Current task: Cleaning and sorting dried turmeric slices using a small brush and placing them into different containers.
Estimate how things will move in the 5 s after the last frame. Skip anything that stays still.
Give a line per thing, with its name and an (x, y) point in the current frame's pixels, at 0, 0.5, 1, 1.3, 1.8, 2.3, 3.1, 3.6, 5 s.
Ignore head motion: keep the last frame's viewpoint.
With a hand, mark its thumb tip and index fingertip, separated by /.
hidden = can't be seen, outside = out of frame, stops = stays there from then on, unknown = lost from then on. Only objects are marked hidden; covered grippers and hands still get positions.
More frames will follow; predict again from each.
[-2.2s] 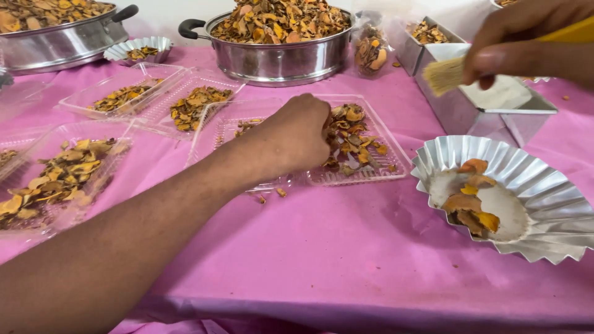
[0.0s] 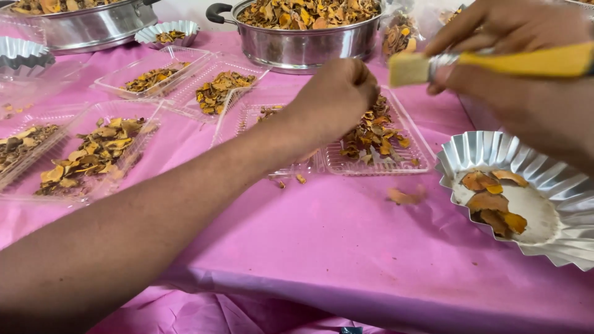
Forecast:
yellow-handled brush: (501, 64) (503, 73) (503, 73) (496, 78) (554, 23) (494, 59) (516, 68) (556, 22) (533, 58)
orange dried turmeric slice: (405, 196) (415, 212) (419, 216) (419, 210) (416, 49) (412, 84) (381, 69) (384, 57) (383, 59)
left hand: (393, 95)/(375, 96) (379, 141)/(377, 152) (423, 219)/(423, 203) (417, 219)/(412, 219) (429, 35)/(424, 54) (415, 68)/(409, 94) (378, 58)/(358, 78) (376, 62)/(336, 73) (387, 58)/(352, 74)
right hand: (444, 69)/(442, 73) (440, 85)/(430, 71) (440, 85)/(431, 69) (435, 92)/(426, 79) (471, 12)/(465, 16) (415, 69)/(420, 76) (461, 66)/(424, 49) (487, 1)/(482, 19) (461, 55)/(452, 52)

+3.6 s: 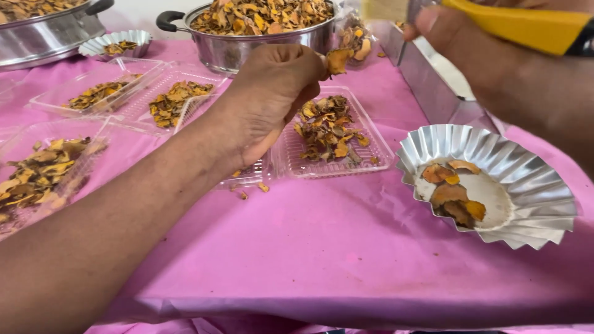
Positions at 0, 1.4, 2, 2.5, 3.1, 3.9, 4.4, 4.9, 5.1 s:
yellow-handled brush: (492, 20) (476, 56) (481, 49) (486, 23) (469, 73) (449, 58) (489, 53) (456, 62) (453, 70)
orange dried turmeric slice: (338, 61) (337, 63) (339, 65) (405, 65) (429, 167) stops
left hand: (330, 66)/(289, 80) (339, 62)/(305, 81) (331, 71)/(310, 84) (339, 88)/(337, 96) (326, 148)/(310, 150) (318, 142)/(309, 160) (318, 143)/(318, 146) (311, 126)/(301, 138) (320, 128)/(309, 136)
right hand: (427, 2)/(425, 20) (410, 56)/(401, 54) (425, 55)/(399, 48) (408, 44)/(407, 55) (409, 89)/(402, 86) (392, 74)/(390, 76) (423, 61)/(418, 66) (385, 63)/(384, 64) (394, 77)/(389, 81)

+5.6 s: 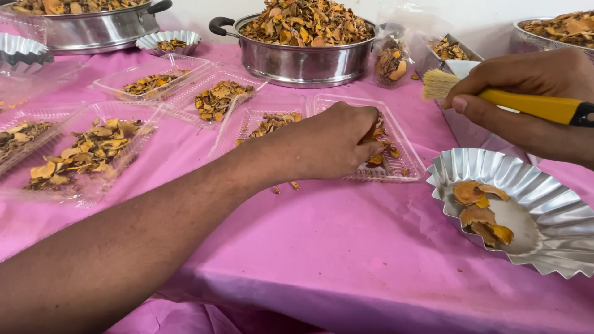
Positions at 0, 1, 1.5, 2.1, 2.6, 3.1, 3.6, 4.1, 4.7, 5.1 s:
yellow-handled brush: (520, 102) (513, 112) (496, 130) (588, 147) (431, 90) (501, 122) (518, 119) (502, 122) (456, 100) (465, 99)
brown dried turmeric slice: hidden hidden hidden hidden hidden hidden hidden (384, 90) (390, 103) (402, 105)
left hand: (380, 146)/(363, 147) (393, 156)/(375, 139) (381, 149)/(357, 155) (461, 193)/(472, 193) (316, 195)/(313, 180) (390, 157)/(388, 160) (353, 136)/(348, 140) (371, 103)/(367, 114) (398, 106)/(388, 113) (385, 98)/(389, 96)
right hand: (452, 98)/(449, 109) (447, 107)/(436, 76) (436, 129)/(422, 117) (394, 122)/(378, 106) (382, 106)/(367, 76) (494, 127)/(480, 106) (453, 115)/(443, 99) (443, 114)/(422, 107) (396, 115)/(393, 112) (408, 105)/(418, 120)

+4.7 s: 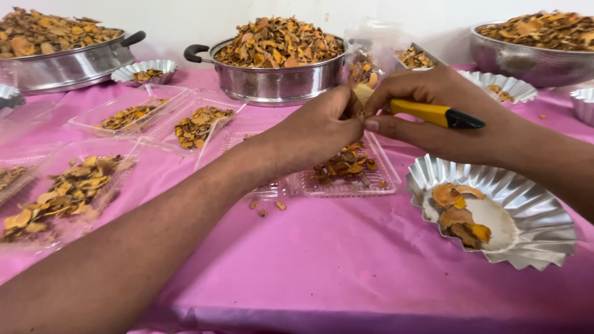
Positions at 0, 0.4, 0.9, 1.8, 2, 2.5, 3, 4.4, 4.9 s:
yellow-handled brush: (418, 109) (425, 107) (432, 88) (449, 104) (488, 86) (456, 110) (473, 101) (437, 86) (450, 66)
brown dried turmeric slice: (360, 117) (371, 117) (365, 88) (360, 82) (361, 68) (352, 89) (359, 89) (379, 91) (379, 82)
left hand: (368, 119)/(360, 126) (355, 113)/(359, 109) (369, 92)/(352, 116) (352, 80)/(338, 101) (351, 84)/(331, 103) (356, 94)/(335, 109) (357, 88)/(342, 112) (389, 91)/(355, 114) (351, 111)/(370, 96)
right hand: (367, 127)/(365, 124) (377, 116)/(388, 130) (382, 94)/(378, 99) (390, 93)/(383, 83) (412, 71)/(413, 66) (403, 99)/(386, 84) (408, 97)/(405, 96) (375, 88)/(365, 94) (377, 69)/(377, 91)

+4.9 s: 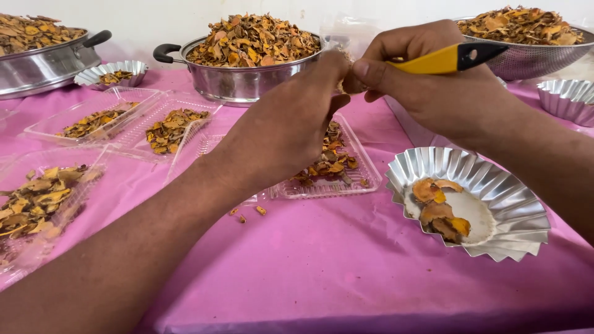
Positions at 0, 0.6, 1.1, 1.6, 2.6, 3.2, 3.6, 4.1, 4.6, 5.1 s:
yellow-handled brush: (422, 63) (452, 74) (471, 56) (422, 96) (473, 48) (431, 89) (428, 106) (449, 71) (431, 104) (454, 83)
brown dried turmeric slice: (351, 81) (334, 86) (332, 79) (355, 92) (448, 209) stops
left hand: (326, 112)/(344, 95) (328, 74)/(339, 93) (329, 82)/(316, 99) (352, 81)/(355, 107) (312, 130)/(312, 131) (310, 132)/(315, 129) (330, 105)/(324, 109) (316, 110)/(312, 109) (323, 109)/(323, 122) (346, 110)/(306, 124)
right hand: (349, 67)/(351, 90) (370, 52)/(370, 46) (392, 60)/(390, 59) (362, 86)/(359, 97) (392, 65)/(386, 81) (369, 95)/(354, 92) (364, 90)/(352, 80) (376, 56)/(367, 51) (365, 96)/(346, 98) (393, 66)/(377, 74)

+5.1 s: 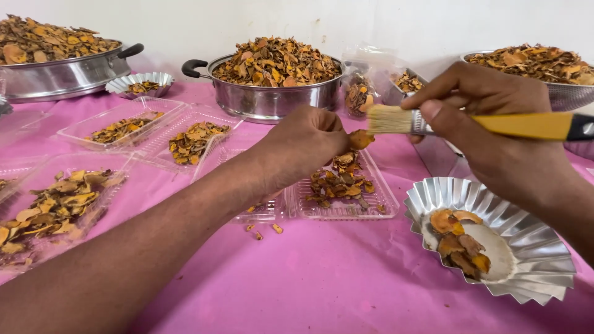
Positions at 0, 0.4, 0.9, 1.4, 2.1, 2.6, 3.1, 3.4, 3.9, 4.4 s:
yellow-handled brush: (487, 124) (439, 141) (469, 132) (478, 152) (461, 151) (497, 144) (515, 133) (523, 140) (512, 132) (470, 151)
golden dried turmeric slice: (360, 139) (373, 143) (402, 130) (394, 166) (381, 166) (373, 145) (374, 140) (373, 143) (375, 140) (389, 133)
left hand: (375, 140)/(336, 151) (380, 142)/(337, 152) (373, 252)/(341, 225) (343, 239)/(334, 235) (381, 166)/(364, 176) (369, 143)/(349, 151) (365, 142)/(338, 150) (364, 143)/(343, 155) (369, 143)/(351, 152) (383, 128)/(386, 140)
right hand: (426, 103)/(408, 109) (391, 140)/(372, 123) (412, 127)/(411, 133) (404, 166)/(392, 169) (381, 161)/(381, 177) (406, 139)/(407, 135) (425, 113)/(424, 112) (433, 119)/(426, 115) (421, 136)/(418, 140) (388, 133)/(400, 143)

